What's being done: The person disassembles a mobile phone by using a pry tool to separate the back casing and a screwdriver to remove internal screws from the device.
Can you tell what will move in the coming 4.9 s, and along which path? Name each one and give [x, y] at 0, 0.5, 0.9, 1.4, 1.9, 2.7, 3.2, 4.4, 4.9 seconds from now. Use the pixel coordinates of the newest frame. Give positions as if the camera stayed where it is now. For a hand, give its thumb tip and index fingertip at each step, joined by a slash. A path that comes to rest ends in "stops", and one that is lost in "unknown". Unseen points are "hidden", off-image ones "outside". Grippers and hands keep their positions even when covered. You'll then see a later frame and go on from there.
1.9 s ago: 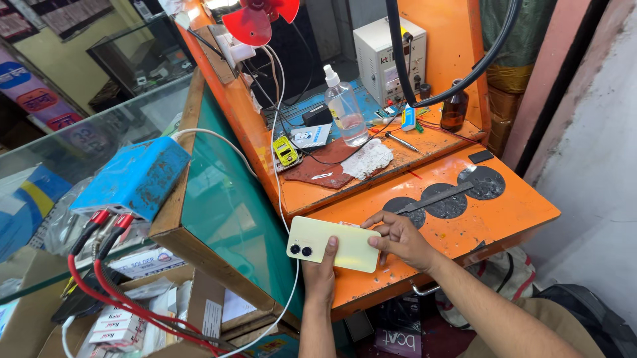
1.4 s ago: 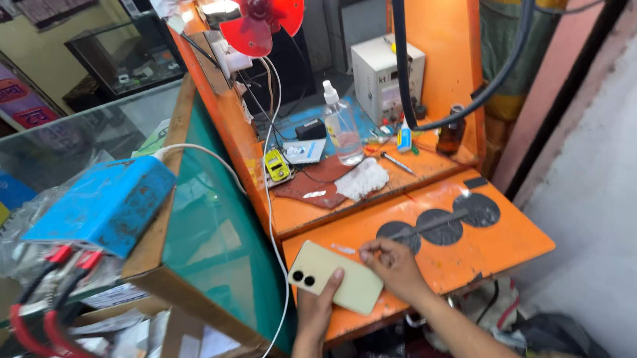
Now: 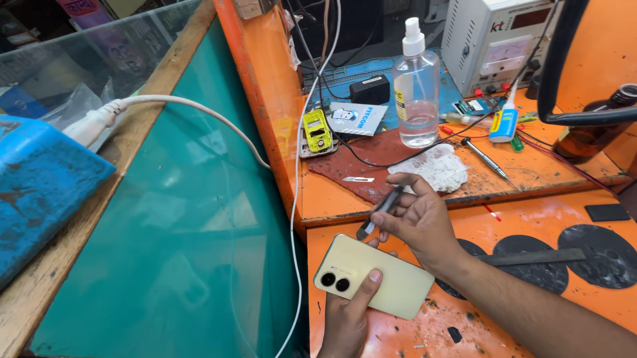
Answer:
pale yellow smartphone: [374, 277] [365, 277] [364, 278] [365, 278] [366, 280] [366, 281] [363, 282] [370, 287] [374, 292]
black and silver pry tool: [380, 211] [400, 231] [399, 235] [400, 236] [400, 237] [403, 244] [390, 263] [399, 243] [404, 226]
left hand: [377, 271]/[372, 246] [368, 271]/[363, 247] [366, 270]/[367, 251] [367, 272]/[366, 254] [367, 272]/[369, 254] [372, 277]/[370, 260] [371, 280]/[362, 253] [376, 282]/[372, 262] [381, 284]/[380, 267]
right hand: [378, 216]/[388, 182] [383, 234]/[376, 219] [382, 238]/[373, 227] [383, 238]/[375, 229] [385, 240]/[376, 231] [376, 252]/[377, 245] [371, 262]/[374, 258] [377, 254]/[376, 250] [379, 246]/[383, 239]

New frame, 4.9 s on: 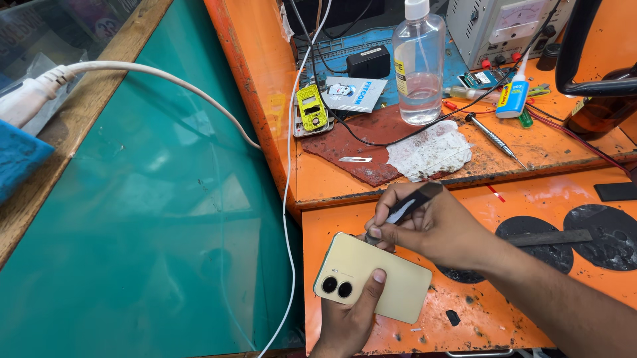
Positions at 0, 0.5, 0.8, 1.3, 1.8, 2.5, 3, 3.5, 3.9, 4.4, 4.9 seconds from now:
pale yellow smartphone: [372, 278] [370, 275] [372, 279] [372, 282] [357, 269] [369, 235] [372, 275] [356, 274] [350, 270] [354, 272] [354, 274]
black and silver pry tool: [404, 210] [401, 221] [401, 210] [403, 208] [408, 203] [439, 169] [412, 198] [425, 194] [407, 234] [409, 232] [418, 238]
left hand: [380, 271]/[379, 253] [377, 269]/[377, 255] [379, 271]/[378, 250] [381, 274]/[371, 244] [352, 260]/[342, 235] [315, 311]/[321, 233] [377, 263]/[370, 240] [356, 255]/[353, 245] [351, 256]/[353, 246] [354, 262]/[344, 236] [355, 264]/[350, 239]
right hand: [377, 232]/[382, 224] [375, 238]/[378, 234] [376, 231]/[382, 226] [382, 234]/[383, 223] [390, 227]/[387, 216] [402, 198]/[391, 192] [388, 205]/[366, 198] [399, 203]/[371, 201] [366, 240]/[364, 222] [368, 238]/[368, 220] [370, 241]/[371, 224]

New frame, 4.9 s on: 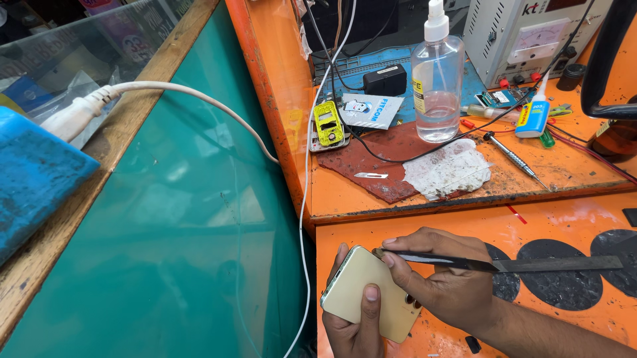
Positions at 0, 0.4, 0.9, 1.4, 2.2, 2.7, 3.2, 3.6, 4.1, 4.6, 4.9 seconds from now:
black and silver pry tool: [439, 261] [432, 263] [427, 253] [428, 250] [414, 282] [419, 241] [419, 236] [402, 293] [418, 234] [417, 229] [427, 230]
left hand: [372, 283]/[366, 257] [369, 287]/[355, 252] [378, 290]/[363, 258] [368, 284]/[354, 251] [363, 280]/[344, 250] [363, 281]/[343, 249] [361, 280]/[346, 248] [367, 286]/[343, 252] [373, 281]/[363, 255] [364, 274]/[365, 258] [351, 273]/[344, 249]
right hand: [389, 261]/[390, 243] [388, 257]/[388, 242] [392, 259]/[388, 245] [387, 259]/[384, 247] [381, 265]/[388, 261] [385, 259]/[381, 254] [386, 257]/[385, 249] [377, 276]/[385, 267] [387, 258]/[383, 253] [391, 254]/[388, 246] [399, 254]/[397, 247]

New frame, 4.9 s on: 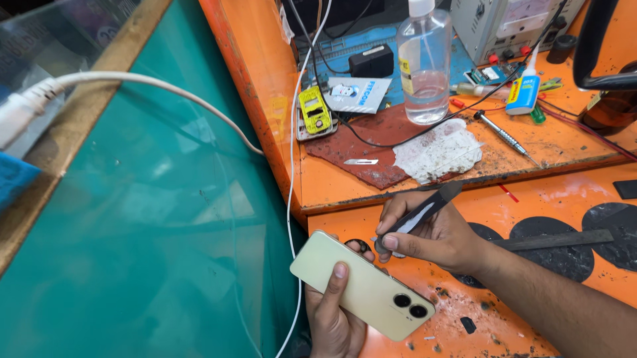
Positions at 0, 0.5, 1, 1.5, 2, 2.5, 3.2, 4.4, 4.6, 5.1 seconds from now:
pale yellow smartphone: [362, 285] [365, 276] [386, 294] [388, 296] [390, 296] [390, 302] [389, 302] [397, 300] [402, 304] [381, 264]
black and silver pry tool: [418, 216] [420, 229] [420, 237] [409, 241] [404, 263] [391, 287] [388, 290] [413, 238] [392, 271] [473, 221]
left hand: [342, 264]/[335, 240] [349, 262]/[332, 231] [370, 263]/[366, 225] [374, 261]/[367, 227] [375, 263]/[370, 230] [386, 277]/[374, 230] [390, 292]/[372, 228] [384, 316]/[366, 233] [383, 316]/[380, 236] [398, 296]/[364, 246]
right hand: [390, 243]/[388, 235] [383, 247]/[382, 234] [383, 243]/[379, 231] [383, 248]/[380, 235] [384, 261]/[375, 244] [384, 271]/[368, 253] [386, 272]/[369, 254] [383, 227]/[374, 211] [374, 259]/[349, 235] [435, 190]/[423, 170]

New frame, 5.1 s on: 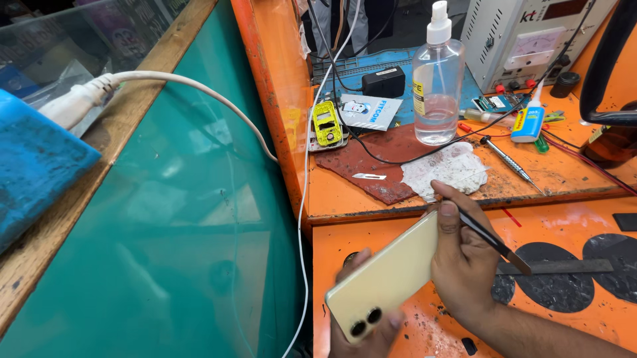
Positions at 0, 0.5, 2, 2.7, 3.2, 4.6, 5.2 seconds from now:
pale yellow smartphone: [386, 275] [345, 289] [377, 300] [370, 307] [374, 302] [381, 303] [388, 314]
black and silver pry tool: [484, 235] [429, 253] [414, 189] [420, 191] stops
small scalpel blade: [369, 176] [369, 176] [369, 176] [373, 196] [376, 215] [369, 244] [372, 259]
left hand: [401, 308]/[368, 257] [331, 288]/[327, 260] [357, 291]/[356, 259] [353, 292]/[357, 269] [356, 284]/[360, 265] [378, 284]/[374, 258] [384, 296]/[390, 276]
right hand: [442, 206]/[431, 186] [400, 238]/[393, 216] [418, 199]/[448, 184] [356, 201]/[352, 189] [394, 239]/[384, 227] [383, 261]/[373, 244] [397, 266]/[384, 258]

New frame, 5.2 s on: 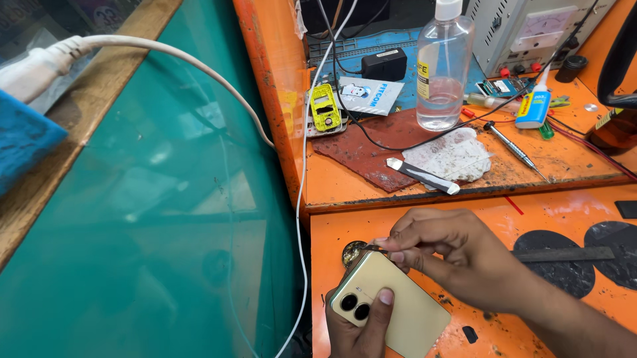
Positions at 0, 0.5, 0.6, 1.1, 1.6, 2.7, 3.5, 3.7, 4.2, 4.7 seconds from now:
pale yellow smartphone: [390, 304] [394, 318] [392, 316] [395, 321] [396, 321] [409, 314] [400, 319] [396, 318] [395, 304] [399, 298]
small scalpel blade: [376, 249] [387, 267] [383, 260] [383, 274] [381, 277] [375, 258] [455, 139] [448, 138] stops
left hand: [387, 287]/[391, 266] [390, 300]/[393, 260] [389, 299]/[392, 263] [393, 303]/[393, 266] [394, 303]/[390, 264] [419, 298]/[357, 257] [392, 287]/[342, 271] [381, 282]/[334, 273] [344, 283]/[322, 283] [355, 302]/[331, 286]
right hand: [400, 256]/[388, 247] [409, 273]/[392, 268] [404, 274]/[391, 269] [414, 280]/[396, 274] [408, 279]/[396, 278] [392, 270]/[375, 263] [451, 143]/[461, 137] [416, 193]/[413, 173] [373, 321]/[330, 255] [391, 314]/[335, 244]

